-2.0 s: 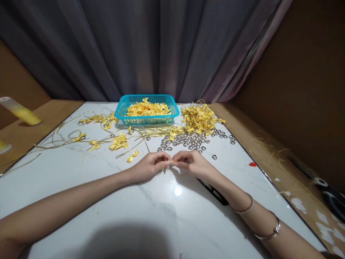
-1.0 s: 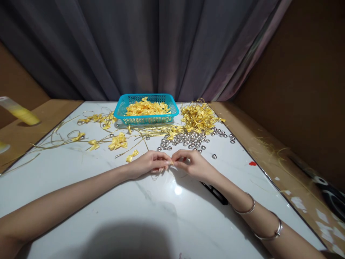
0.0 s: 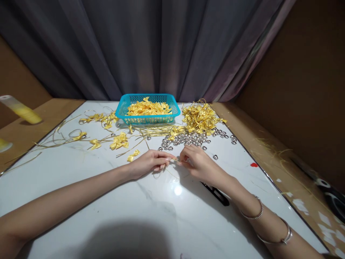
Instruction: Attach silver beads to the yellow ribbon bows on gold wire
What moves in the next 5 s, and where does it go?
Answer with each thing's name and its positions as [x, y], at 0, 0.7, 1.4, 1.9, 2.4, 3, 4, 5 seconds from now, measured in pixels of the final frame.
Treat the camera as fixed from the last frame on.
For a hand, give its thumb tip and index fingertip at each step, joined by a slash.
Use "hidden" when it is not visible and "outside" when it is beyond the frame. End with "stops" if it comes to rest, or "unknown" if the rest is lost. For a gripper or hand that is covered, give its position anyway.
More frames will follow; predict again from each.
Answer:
needle with thin yellow thread: [172, 162] [168, 164] [171, 163] [172, 163] [173, 160] [166, 158] [176, 159] [177, 161]
left hand: [173, 161]/[178, 161] [170, 164]/[171, 168] [166, 165]/[177, 164] [165, 163]/[178, 161] [165, 162]/[176, 158] [164, 161]/[171, 157] [176, 157]/[173, 161] [176, 166]/[177, 170]
right hand: [181, 162]/[183, 163] [178, 161]/[174, 167] [180, 162]/[179, 165] [178, 165]/[179, 160] [183, 160]/[181, 166] [173, 170]/[172, 164] [184, 156]/[181, 161] [180, 163]/[174, 157]

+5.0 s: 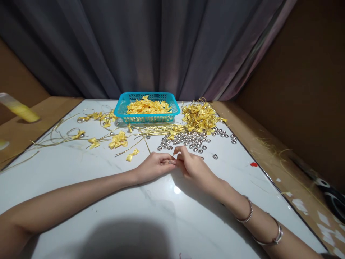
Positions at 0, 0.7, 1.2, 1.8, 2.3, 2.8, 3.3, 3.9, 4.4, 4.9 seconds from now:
left hand: [176, 166]/[176, 169] [175, 159]/[176, 163] [175, 161]/[175, 164] [174, 158]/[175, 160] [173, 157]/[174, 160] [175, 159]/[175, 161] [174, 159]/[175, 161] [174, 159]/[175, 161] [173, 160]/[173, 156] [169, 165]/[176, 156]
right hand: [179, 162]/[173, 156] [178, 162]/[180, 150] [182, 162]/[175, 153] [181, 160]/[173, 149] [182, 159]/[171, 150] [180, 159]/[171, 151] [180, 160]/[172, 143] [179, 158]/[171, 157] [180, 160]/[174, 163] [181, 160]/[174, 165]

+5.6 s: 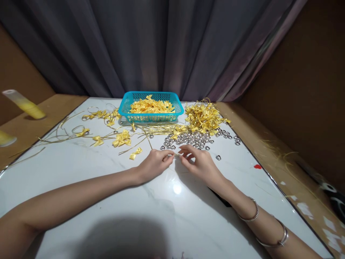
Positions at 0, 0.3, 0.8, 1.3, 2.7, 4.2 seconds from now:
needle with thin yellow thread: [177, 155] [178, 155] [178, 157] [176, 154] [177, 157] [165, 171]
left hand: [171, 156]/[176, 157] [172, 157]/[175, 158] [179, 157]/[177, 159] [176, 157]/[177, 159] [177, 156]/[180, 159] [168, 146]/[176, 139]
right hand: [182, 157]/[177, 151] [183, 157]/[177, 148] [183, 156]/[178, 148] [183, 156]/[175, 151] [177, 158]/[176, 150] [177, 173]/[175, 178]

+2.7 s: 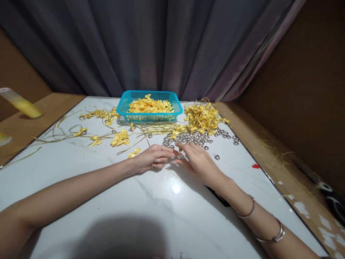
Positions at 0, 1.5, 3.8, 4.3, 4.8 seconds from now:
needle with thin yellow thread: [176, 157] [164, 171] [166, 168] [166, 166] [163, 169]
left hand: [176, 155]/[179, 159] [167, 146]/[175, 139] [166, 148]/[173, 140] [166, 148]/[173, 140] [173, 145]/[178, 135]
right hand: [176, 158]/[175, 150] [176, 173]/[174, 178] unknown

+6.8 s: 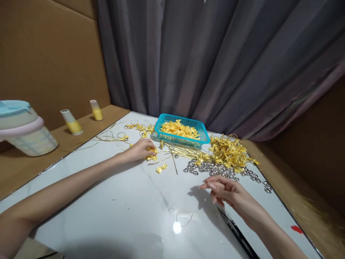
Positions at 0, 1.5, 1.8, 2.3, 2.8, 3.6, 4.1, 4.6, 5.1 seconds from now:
needle with thin yellow thread: [186, 217] [188, 213] [189, 212] [191, 203] [190, 203] [191, 201] [190, 202] [194, 202] [195, 203]
yellow ribbon bow: [153, 153] [191, 183] [190, 181] [190, 176] [189, 178] [191, 179] stops
left hand: [157, 152]/[156, 151] [194, 184]/[191, 192] [194, 183]/[191, 191] [193, 176]/[191, 185] [192, 178]/[189, 186] [193, 178]/[189, 186] [195, 182]/[184, 189] [195, 183]/[188, 190] [192, 184]/[192, 177]
right hand: [207, 183]/[205, 185] [198, 185]/[195, 192] [200, 184]/[197, 190] [199, 189]/[196, 196] [198, 189]/[196, 200] [197, 190]/[197, 200] [194, 195]/[190, 198] [198, 189]/[199, 193] [197, 183]/[201, 179]

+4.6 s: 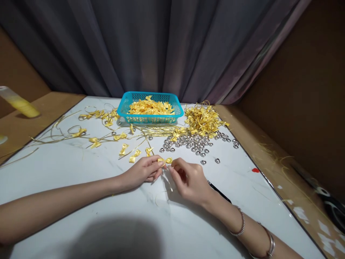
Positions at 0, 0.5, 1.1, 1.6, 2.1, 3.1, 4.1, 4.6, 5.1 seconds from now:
needle with thin yellow thread: [168, 181] [170, 181] [167, 183] [165, 192] [167, 194] [165, 191] [165, 191] [172, 174] [238, 133]
yellow ribbon bow: [165, 160] [164, 160] [165, 163] [166, 173] [169, 174] [167, 170] [166, 171] stops
left hand: [167, 162]/[162, 171] [166, 163]/[167, 155] [165, 169]/[177, 160] [167, 174]/[172, 179] [169, 170]/[168, 182] [168, 167]/[166, 173] [167, 169]/[168, 174] [169, 173]/[166, 179] [168, 171]/[165, 177]
right hand: [171, 167]/[173, 171] [169, 162]/[174, 156] [173, 161]/[171, 155] [168, 170]/[163, 156] [169, 166]/[173, 152] [170, 161]/[176, 151] [164, 160]/[171, 175] [184, 144]/[192, 161] [268, 114]/[258, 119]

